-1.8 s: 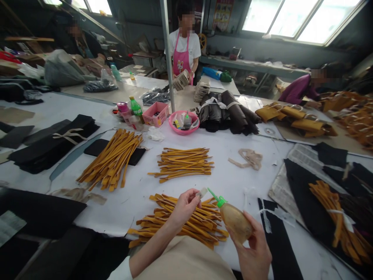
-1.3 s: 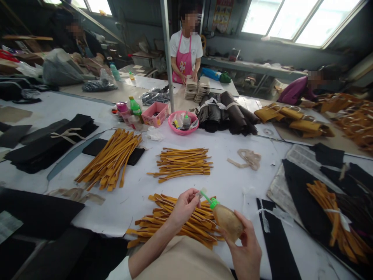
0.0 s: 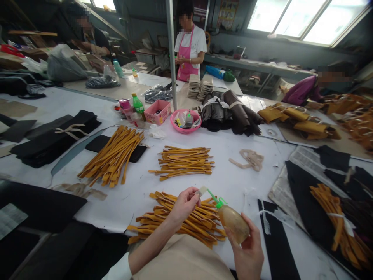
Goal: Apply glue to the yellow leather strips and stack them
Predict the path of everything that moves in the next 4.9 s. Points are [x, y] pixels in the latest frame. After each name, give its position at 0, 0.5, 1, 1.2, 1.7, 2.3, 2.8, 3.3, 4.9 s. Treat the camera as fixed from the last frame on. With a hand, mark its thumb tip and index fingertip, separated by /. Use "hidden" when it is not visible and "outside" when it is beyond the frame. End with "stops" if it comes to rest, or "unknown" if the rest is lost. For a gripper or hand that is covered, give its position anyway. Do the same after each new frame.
glue bottle with green nozzle: [233, 221] [228, 216] [233, 219] [229, 223] [238, 220] [247, 218] [243, 217] [247, 224] [258, 225]
yellow leather strip: [198, 193] [198, 194] [198, 193] [197, 193] [195, 192] [171, 177] [179, 178] stops
left hand: [202, 192]/[201, 197] [203, 192]/[202, 196] [202, 192]/[201, 197] [202, 192]/[201, 196] [198, 189]/[197, 196] [204, 166]/[204, 168] [207, 217]/[205, 212] [201, 219]/[203, 222] unknown
right hand: [227, 228]/[241, 216] [225, 223]/[238, 211] [228, 226]/[242, 213] [225, 230]/[237, 216] [233, 225]/[245, 213] [247, 218]/[249, 215] [243, 217]/[246, 215] [251, 225]/[249, 223] [268, 233]/[259, 224]

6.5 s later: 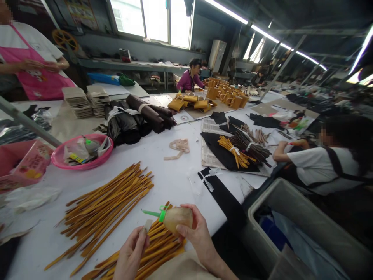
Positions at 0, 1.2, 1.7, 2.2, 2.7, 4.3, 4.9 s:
glue bottle with green nozzle: [177, 219] [166, 236] [164, 230] [166, 231] [168, 231] [177, 222] [169, 229]
yellow leather strip: [146, 228] [127, 235] [125, 236] [128, 234] [125, 234] [136, 228] [125, 234]
left hand: [148, 230]/[148, 240] [128, 233]/[134, 239] [126, 233]/[132, 238] [129, 233]/[135, 235] [126, 232]/[132, 235] [137, 231]/[140, 235] [127, 231]/[133, 237]
right hand: [176, 227]/[181, 209] [167, 241]/[168, 222] [165, 239]/[169, 217] [164, 238]/[171, 214] [168, 241]/[174, 217] [176, 230]/[182, 211] [167, 238]/[176, 213]

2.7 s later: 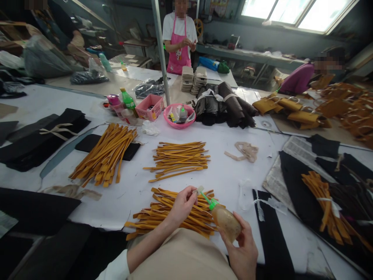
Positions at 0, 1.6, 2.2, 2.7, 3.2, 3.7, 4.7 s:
glue bottle with green nozzle: [226, 221] [240, 223] [227, 220] [232, 216] [237, 212] [231, 218] [228, 217]
yellow leather strip: [196, 192] [205, 195] [197, 192] [197, 191] [197, 189] [197, 195] [196, 191]
left hand: [199, 191]/[199, 197] [209, 199]/[203, 202] [200, 192]/[199, 199] unknown
right hand: [223, 229]/[235, 215] [241, 230]/[245, 218] [225, 226]/[237, 214] unknown

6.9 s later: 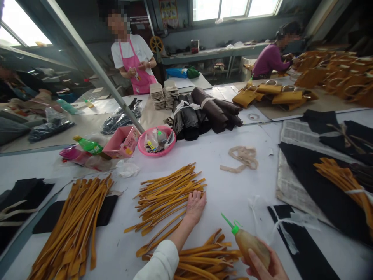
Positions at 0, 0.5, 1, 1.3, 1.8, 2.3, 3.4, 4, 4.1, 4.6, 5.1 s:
glue bottle with green nozzle: hidden hidden hidden [245, 236] [247, 251] [263, 268] outside outside outside outside outside
yellow leather strip: hidden hidden hidden hidden hidden [212, 245] [173, 248] [166, 252] [155, 264] outside outside
left hand: [208, 200]/[207, 192] [198, 205]/[202, 195] [185, 201]/[193, 197] [187, 200]/[192, 196] [217, 250]/[211, 243] [206, 250]/[211, 248] [204, 239]/[203, 230] [199, 241]/[199, 235] [195, 247]/[196, 245] outside outside

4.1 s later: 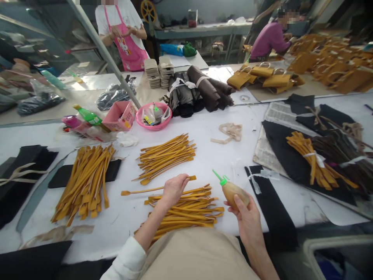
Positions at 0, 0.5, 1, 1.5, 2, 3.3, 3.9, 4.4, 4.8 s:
glue bottle with green nozzle: [234, 194] [228, 203] [221, 213] [213, 216] [210, 214] [212, 208] [210, 206] [213, 213] [208, 212]
yellow leather strip: [159, 188] [177, 200] [177, 201] [171, 204] [167, 206] [167, 206] [170, 205] [168, 204] [167, 205]
left hand: [187, 180]/[188, 180] [180, 193]/[175, 207] [182, 196]/[185, 204] [180, 198]/[183, 205] [178, 198]/[180, 205] [179, 199]/[181, 205] [180, 200]/[183, 206] [179, 197]/[181, 204] [178, 197]/[181, 203]
right hand: [235, 196]/[238, 190] [229, 205]/[232, 197] [219, 219]/[226, 203] [209, 227]/[219, 205] [208, 222]/[215, 204] [207, 216]/[218, 198] [207, 215]/[218, 197] [208, 222]/[218, 202] [206, 219]/[217, 199]

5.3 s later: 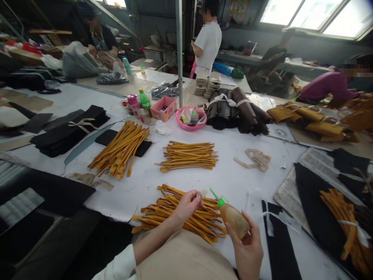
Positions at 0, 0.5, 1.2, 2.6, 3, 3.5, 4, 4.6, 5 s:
glue bottle with green nozzle: [234, 219] [232, 223] [260, 228] [249, 221] [248, 220] [240, 222] [236, 218] stops
yellow leather strip: [200, 195] [197, 193] [188, 174] stops
yellow leather strip: hidden hidden hidden [207, 200] [207, 196] [204, 191] stops
left hand: [204, 195]/[202, 202] [199, 193]/[199, 200] [212, 173]/[211, 166] [215, 199]/[206, 201] [208, 194]/[201, 203] [204, 191]/[203, 198] stops
right hand: [228, 223]/[241, 213] [229, 228]/[239, 213] [260, 229]/[265, 225] [248, 222]/[253, 215] [247, 222]/[252, 214] [237, 227]/[248, 215] [232, 225]/[244, 213] [230, 223]/[242, 212] [228, 222]/[242, 212]

